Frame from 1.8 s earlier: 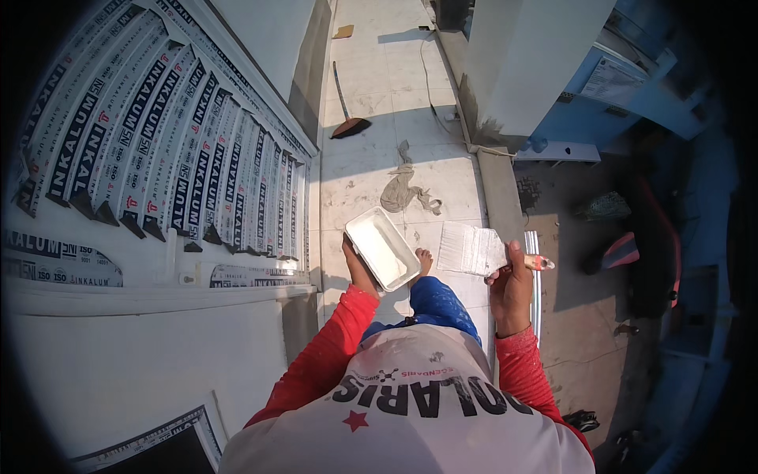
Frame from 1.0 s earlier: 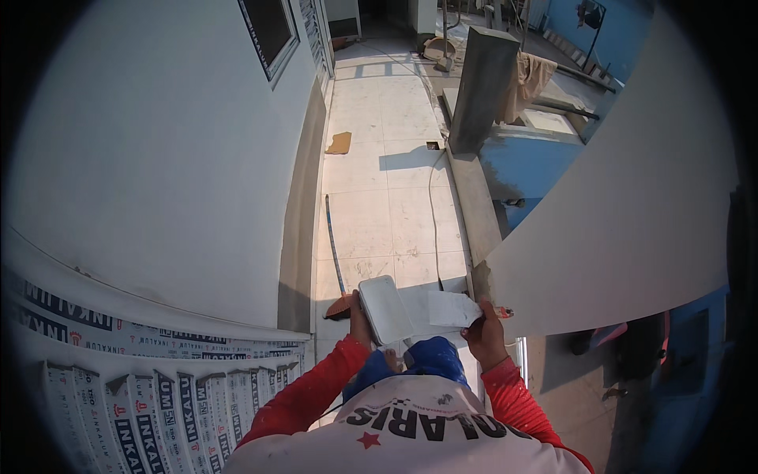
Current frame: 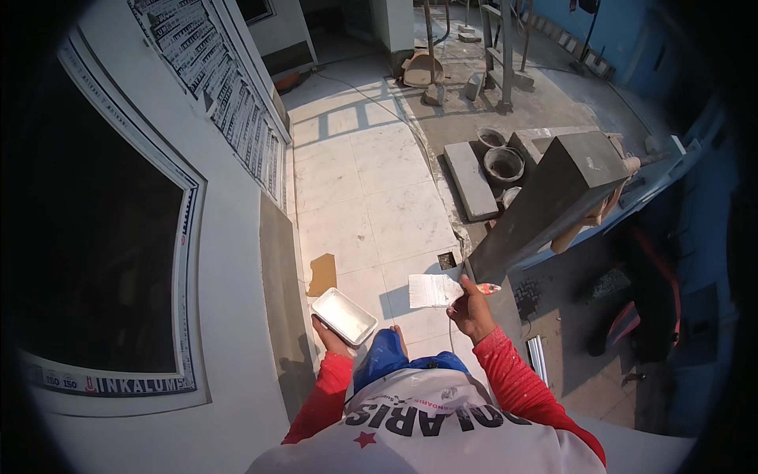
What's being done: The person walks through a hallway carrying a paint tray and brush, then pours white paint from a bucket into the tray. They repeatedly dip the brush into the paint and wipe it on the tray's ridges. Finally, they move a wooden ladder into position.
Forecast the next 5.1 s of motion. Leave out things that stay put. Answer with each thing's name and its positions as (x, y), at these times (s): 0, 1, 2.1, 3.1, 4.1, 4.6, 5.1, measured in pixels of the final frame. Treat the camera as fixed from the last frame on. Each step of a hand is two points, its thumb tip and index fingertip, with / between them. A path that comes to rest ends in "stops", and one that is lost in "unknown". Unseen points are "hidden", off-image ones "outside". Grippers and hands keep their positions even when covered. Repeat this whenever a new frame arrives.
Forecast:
small rectangular paint container: (345, 316) (312, 110) (269, 46) (207, 72) (151, 100) (130, 111) (114, 134)
wide paintbrush with orange handle: (450, 290) (347, 68) (290, 30) (201, 52) (140, 88) (125, 110) (108, 134)
left hand: (311, 314)/(331, 298) (293, 117)/(305, 115) (261, 54)/(266, 51) (203, 79)/(204, 78) (147, 107)/(149, 105) (128, 120)/(132, 117) (113, 144)/(117, 142)
right hand: (464, 275)/(458, 283) (352, 65)/(348, 73) (294, 29)/(293, 32) (202, 55)/(203, 57) (143, 90)/(141, 94) (128, 111)/(127, 114) (111, 136)/(110, 138)

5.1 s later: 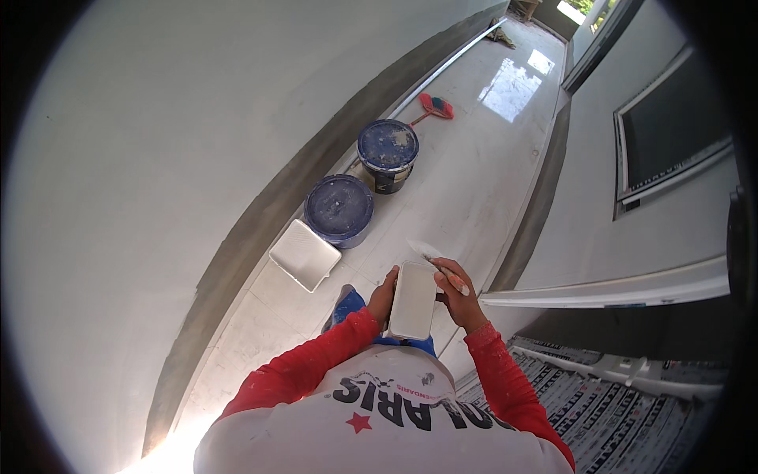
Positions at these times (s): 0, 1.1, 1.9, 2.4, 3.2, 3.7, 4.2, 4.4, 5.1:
small rectangular paint container: (412, 302) (396, 140) (392, 134) stops
wide paintbrush with orange handle: (437, 267) (441, 112) (403, 134) stops
dark navy bucket lid with small white specks: (339, 206) (339, 206) (339, 206) (339, 206) (342, 204) (322, 216) (359, 253) (344, 224) (340, 204)
left hand: (395, 267)/(416, 278) (392, 159)/(391, 165) (436, 248)/(420, 260) (387, 261)/(383, 276) (358, 237)/(363, 247) (354, 257)/(360, 264) (405, 290)/(412, 294) (375, 263)/(380, 271) (355, 241)/(357, 251)
right hand: (439, 274)/(434, 262) (442, 118)/(442, 119) (407, 136)/(408, 135) (391, 190)/(393, 191) (365, 186)/(372, 184) (352, 193)/(353, 193) (375, 230)/(371, 225) (373, 206)/(375, 204) (373, 195)/(376, 190)

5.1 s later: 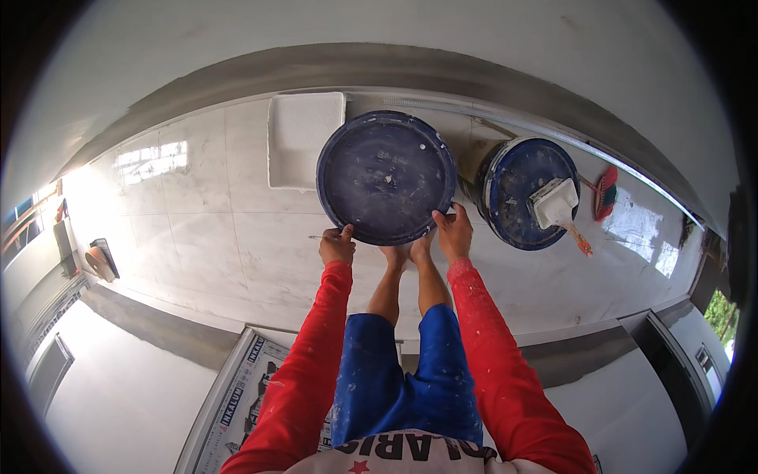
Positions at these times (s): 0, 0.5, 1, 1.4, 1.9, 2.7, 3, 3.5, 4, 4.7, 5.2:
small rectangular paint container: (554, 203) (554, 203) (554, 203) (555, 203) (484, 204) (355, 255) (452, 245) (532, 277) (508, 285) (503, 275) (470, 275)
wide paintbrush with orange handle: (564, 219) (564, 219) (564, 219) (560, 224) (493, 229) (371, 283) (462, 272) (542, 309) (517, 315) (595, 282) (525, 175)
blue bucket lid with large beige patch: (532, 193) (532, 193) (532, 193) (532, 193) (526, 194) (394, 179) stops
left hand: (349, 224)/(339, 232) (403, 219)/(387, 199) (533, 237)/(524, 201) (531, 225)/(522, 190) (469, 236)/(447, 204) (356, 290)/(318, 272) (431, 281)/(403, 247) (492, 309)/(477, 273) (484, 236)/(506, 253) (462, 236)/(484, 240) (423, 253)/(454, 257)
right hand: (435, 213)/(449, 206) (510, 261)/(512, 258) (521, 265)/(523, 262) (529, 242)/(528, 243) (537, 241)/(539, 244) (442, 210)/(454, 200) (474, 280)/(482, 235) (542, 273)/(531, 246) (547, 293)/(554, 267) (604, 288)/(598, 276) (525, 181)/(522, 172)

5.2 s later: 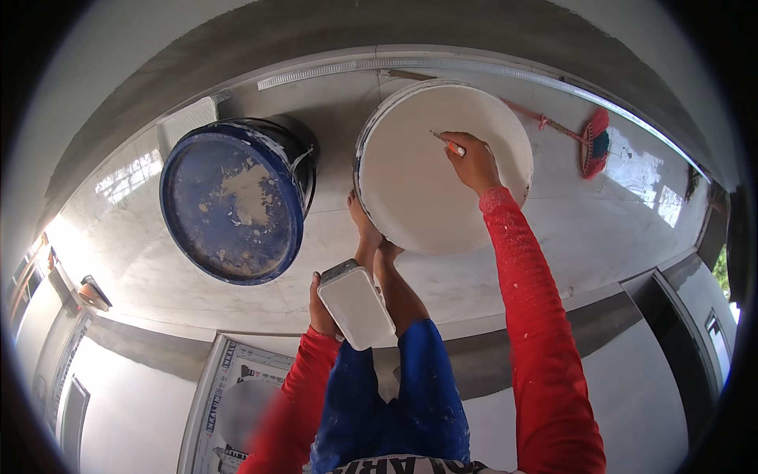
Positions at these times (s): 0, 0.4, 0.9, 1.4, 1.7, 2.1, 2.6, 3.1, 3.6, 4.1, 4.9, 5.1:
small rectangular paint container: (356, 306) (362, 303) (368, 292) (382, 249) (418, 251) (436, 256) (457, 263) (435, 269) (404, 254) (374, 230) (318, 270) (328, 315)
wide paintbrush with orange handle: (444, 140) (429, 124) (437, 157) (524, 229) (527, 327) (489, 363) (506, 372) (497, 377) (477, 361) (486, 368) (517, 298) (484, 199)
left hand: (306, 274)/(353, 270) (316, 273)/(368, 271) (320, 262)/(360, 254) (309, 235)/(354, 209) (341, 238)/(384, 206) (352, 260)/(396, 214) (368, 263)/(423, 215) (342, 275)/(394, 215) (323, 261)/(359, 207) (296, 243)/(333, 196) (236, 292)/(268, 230) (246, 310)/(291, 274)
right hand: (450, 146)/(445, 134) (436, 128)/(425, 118) (445, 157)/(441, 153) (557, 252)/(548, 234) (547, 360)/(557, 336) (488, 389)/(502, 382) (510, 404)/(525, 398) (507, 401)/(517, 394) (496, 383)/(503, 365) (516, 393)/(524, 380) (548, 332)/(542, 312) (496, 218)/(498, 202)

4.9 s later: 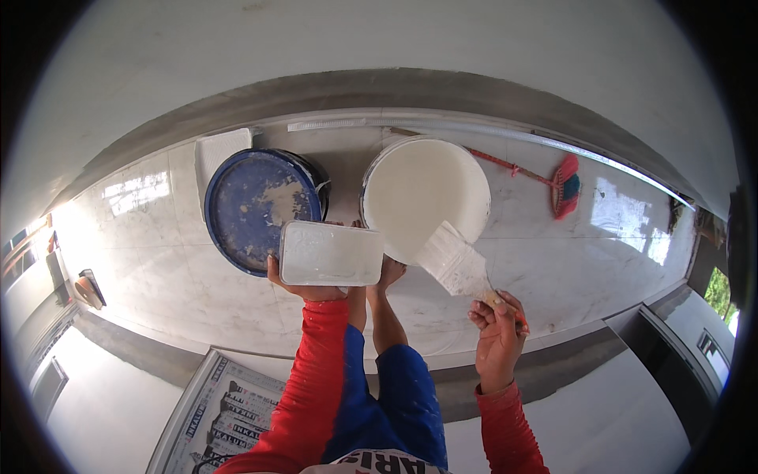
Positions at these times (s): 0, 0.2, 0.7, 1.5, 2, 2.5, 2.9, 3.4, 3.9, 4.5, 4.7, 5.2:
small rectangular paint container: (332, 254) (334, 287) (351, 294) (378, 257) (447, 316) (465, 457) outside outside outside hidden hidden hidden
wide paintbrush with orange handle: (473, 278) (452, 219) (404, 176) (483, 230) (544, 456) hidden hidden hidden hidden hidden hidden hidden
left hand: (269, 261)/(301, 222) (272, 278)/(313, 251) (306, 283)/(343, 271) (326, 242)/(356, 229) (351, 305)/(401, 263) (265, 442)/(367, 396) (208, 432)/(292, 413) (169, 438)/(224, 433) (164, 367)/(237, 344) unknown
right hand: (500, 302)/(495, 290) (460, 232)/(463, 222) (406, 181)/(405, 172) (511, 243)/(505, 233) (558, 472)/(575, 458) unknown

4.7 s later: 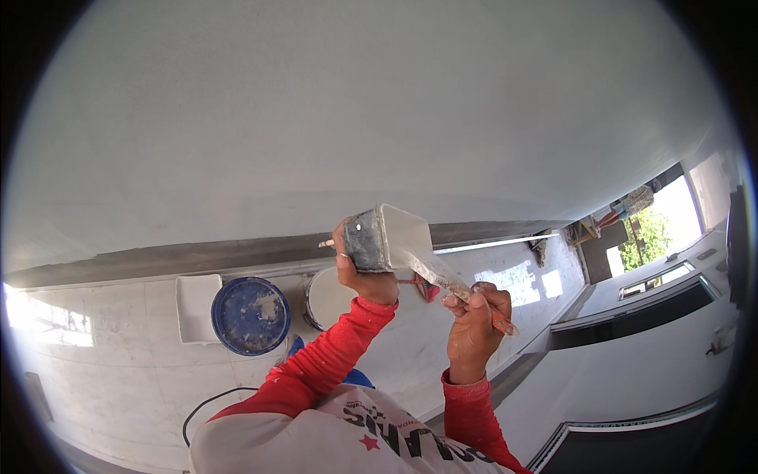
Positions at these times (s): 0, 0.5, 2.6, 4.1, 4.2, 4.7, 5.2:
small rectangular paint container: (386, 239) (364, 233) (361, 267) (308, 345) (310, 348) (306, 344) (328, 316)
wide paintbrush with orange handle: (456, 287) (466, 306) (500, 327) (341, 306) (338, 310) (341, 306) (405, 298)
left hand: (336, 255)/(357, 218) (309, 241)/(336, 216) (311, 247)/(336, 243) (288, 339)/(299, 338) (284, 342)/(302, 337) (275, 336)/(297, 330) (294, 302)/(312, 298)
right hand: (480, 297)/(484, 293) (497, 321)/(503, 313) (529, 374)/(540, 350) (338, 309)/(334, 305) (338, 314)/(337, 311) (352, 304)/(349, 304) (430, 299)/(423, 294)

